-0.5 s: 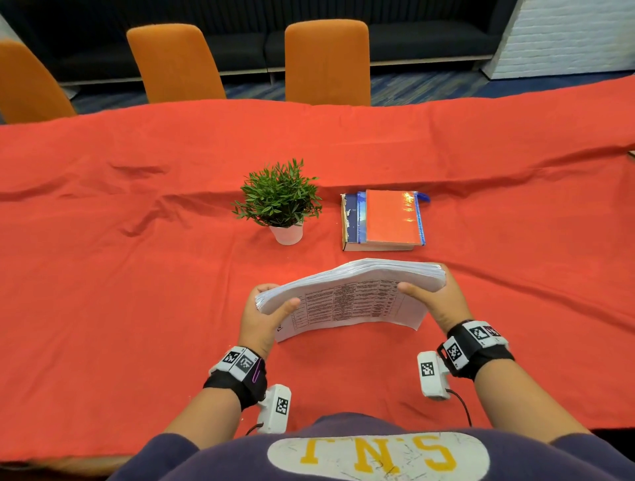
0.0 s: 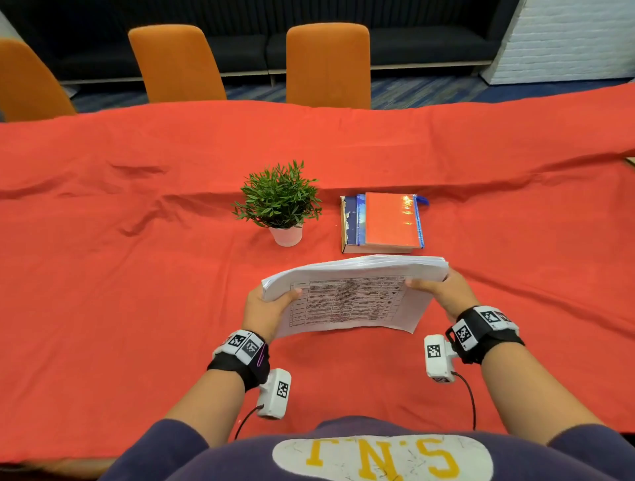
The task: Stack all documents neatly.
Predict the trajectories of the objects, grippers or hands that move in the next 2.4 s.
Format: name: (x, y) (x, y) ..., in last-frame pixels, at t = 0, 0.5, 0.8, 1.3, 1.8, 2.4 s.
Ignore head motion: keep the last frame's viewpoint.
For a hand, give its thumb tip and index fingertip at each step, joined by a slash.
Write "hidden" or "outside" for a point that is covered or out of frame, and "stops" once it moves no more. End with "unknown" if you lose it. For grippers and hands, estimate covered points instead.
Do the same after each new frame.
stack of white printed papers: (352, 295) (348, 268) (357, 271) (358, 294) (355, 288) (356, 312)
left hand: (300, 290)/(295, 280) (315, 250)/(311, 246) (303, 254)/(304, 247) (304, 276)/(303, 273) (304, 286)/(305, 285) (311, 293)/(305, 294)
right hand: (402, 284)/(414, 265) (371, 254)/(385, 257) (391, 255)/(390, 250) (384, 292)/(385, 280) (386, 294)/(385, 282) (394, 294)/(390, 295)

